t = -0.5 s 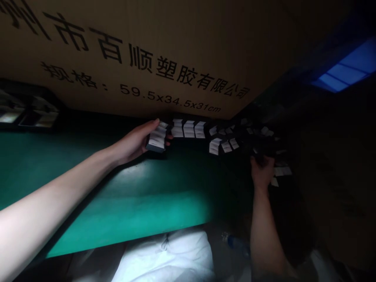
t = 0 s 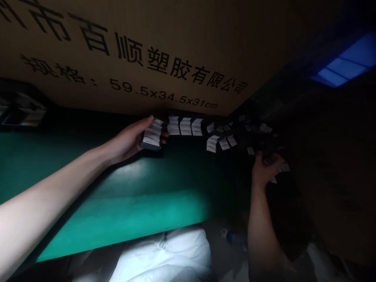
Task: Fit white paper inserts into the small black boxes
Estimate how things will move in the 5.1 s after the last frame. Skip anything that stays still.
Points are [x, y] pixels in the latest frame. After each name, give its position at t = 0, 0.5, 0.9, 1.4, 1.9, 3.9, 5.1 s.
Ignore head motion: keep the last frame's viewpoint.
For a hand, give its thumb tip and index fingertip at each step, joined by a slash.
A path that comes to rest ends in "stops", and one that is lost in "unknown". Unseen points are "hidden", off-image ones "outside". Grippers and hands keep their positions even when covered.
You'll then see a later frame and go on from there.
white paper insert: [250, 150] [250, 150] [253, 155] [170, 133] [168, 142] [162, 133] [161, 130]
right hand: [259, 151]/[270, 152] [260, 153]/[264, 149] [250, 153]/[251, 153] [169, 134]/[180, 131] [173, 138]/[177, 140] [172, 142]/[160, 131] [168, 144]/[160, 130]

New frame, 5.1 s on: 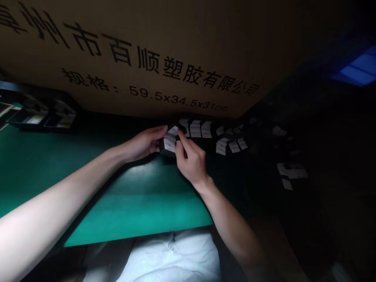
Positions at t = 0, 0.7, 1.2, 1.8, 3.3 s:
small black box with white inserts: hidden [171, 139] [172, 142] [195, 180] [246, 157]
right hand: [179, 144]/[172, 131] [170, 146]/[173, 130] [164, 151]/[171, 136] [200, 191]/[197, 182] [260, 159]/[256, 157]

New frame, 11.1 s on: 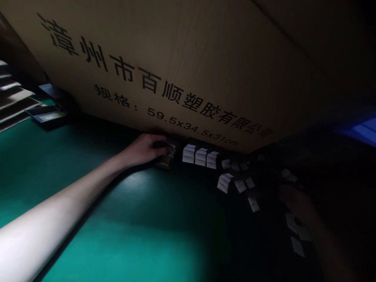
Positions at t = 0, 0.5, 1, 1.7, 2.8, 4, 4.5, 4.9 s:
right hand: [281, 190]/[276, 190] [275, 187]/[272, 187] [272, 186]/[276, 181] [273, 187]/[275, 183] [273, 185]/[276, 183] [276, 185]/[272, 187] [268, 180]/[268, 186] [274, 191]/[272, 189]

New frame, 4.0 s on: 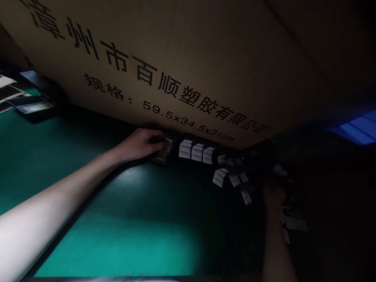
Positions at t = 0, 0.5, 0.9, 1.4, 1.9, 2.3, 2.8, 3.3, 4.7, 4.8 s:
white paper insert: hidden hidden hidden hidden hidden hidden hidden hidden [199, 168] [184, 166]
left hand: [168, 144]/[170, 140] [168, 144]/[170, 141] [168, 144]/[169, 141] [168, 144]/[169, 142] [168, 144]/[169, 141] [168, 144]/[169, 142] [168, 145]/[169, 142] [169, 145]/[169, 143] [173, 147]/[169, 146] [173, 148]/[167, 149]
right hand: [267, 180]/[263, 182] [260, 175]/[260, 180] [266, 185]/[264, 183] [265, 183]/[266, 184] [263, 187]/[263, 189] [262, 188]/[262, 189] [271, 183]/[270, 186] [263, 181]/[264, 183] [203, 172]/[203, 171] [186, 172]/[187, 169]

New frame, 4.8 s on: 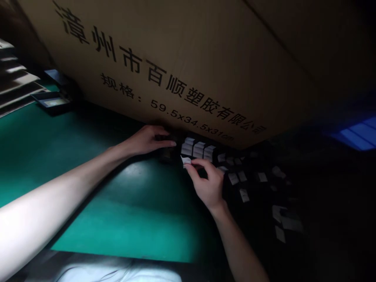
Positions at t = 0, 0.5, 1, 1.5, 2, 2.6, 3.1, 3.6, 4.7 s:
small black box with gold interior: [167, 149] [172, 151] [176, 158] [178, 158] [179, 157] [179, 156] [178, 156] [180, 161] [178, 165]
white paper insert: [186, 161] [189, 155] [178, 157] [179, 157] [180, 157] [180, 156] [181, 154] [180, 156] [181, 157]
left hand: [177, 144]/[170, 145] [180, 144]/[178, 140] [183, 147]/[181, 150] [185, 146]/[184, 144] [183, 152]/[182, 142] [182, 151]/[181, 140] [182, 151]/[182, 140] [186, 154]/[186, 145] [187, 157]/[186, 153]
right hand: [188, 165]/[189, 164] [191, 158]/[191, 154] [179, 161]/[176, 153] [186, 161]/[176, 156] [185, 157]/[182, 156] [186, 157]/[183, 156] [188, 158]/[182, 156] [186, 158]/[182, 155] [180, 160]/[179, 156]

